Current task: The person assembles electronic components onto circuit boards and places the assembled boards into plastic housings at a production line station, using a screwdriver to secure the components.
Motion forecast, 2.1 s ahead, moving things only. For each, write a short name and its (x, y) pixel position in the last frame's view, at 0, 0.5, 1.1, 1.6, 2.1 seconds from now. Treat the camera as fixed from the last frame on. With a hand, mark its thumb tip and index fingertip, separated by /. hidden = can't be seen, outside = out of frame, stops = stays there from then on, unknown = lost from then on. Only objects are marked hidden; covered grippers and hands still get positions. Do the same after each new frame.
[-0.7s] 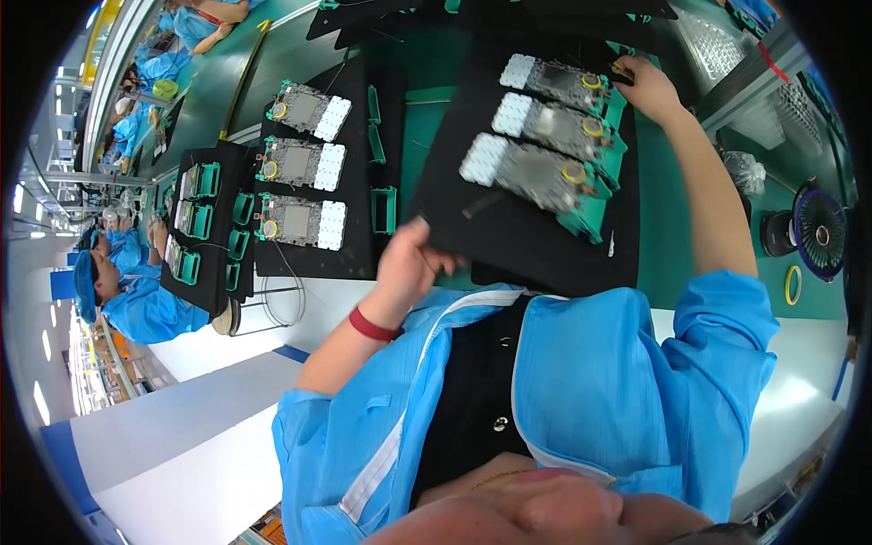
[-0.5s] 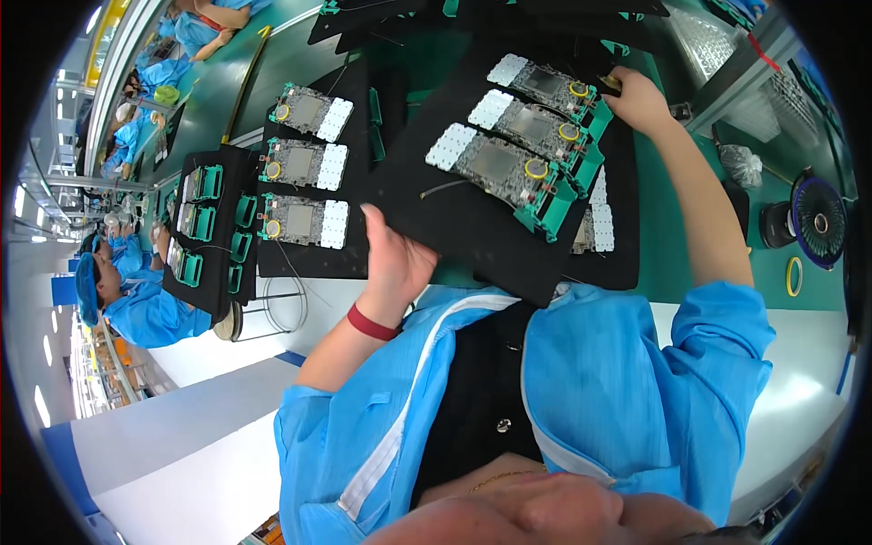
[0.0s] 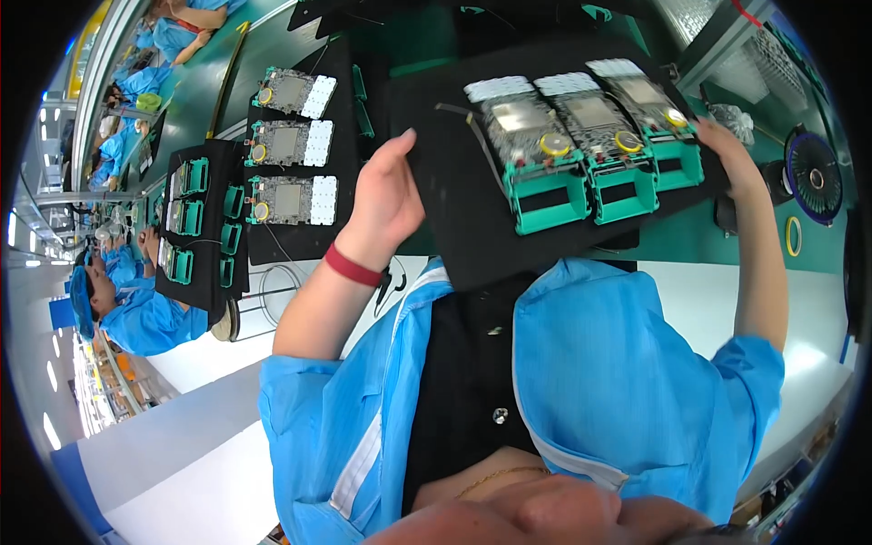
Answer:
black foam tray with three circuit boards in green housings: (552, 157) (567, 146) (557, 125) (547, 134) (547, 134)
small thin brass-colored hand tool: hidden hidden (646, 223) (668, 155) (598, 84)
left hand: (401, 131)/(439, 122) (452, 32)/(433, 23) (495, 68)/(472, 44) (463, 95)/(445, 52) (547, 65)/(545, 59)
right hand: (697, 122)/(682, 120) (582, 281)/(585, 273) (622, 236)/(657, 179) (643, 165)/(647, 140) (574, 110)/(590, 83)

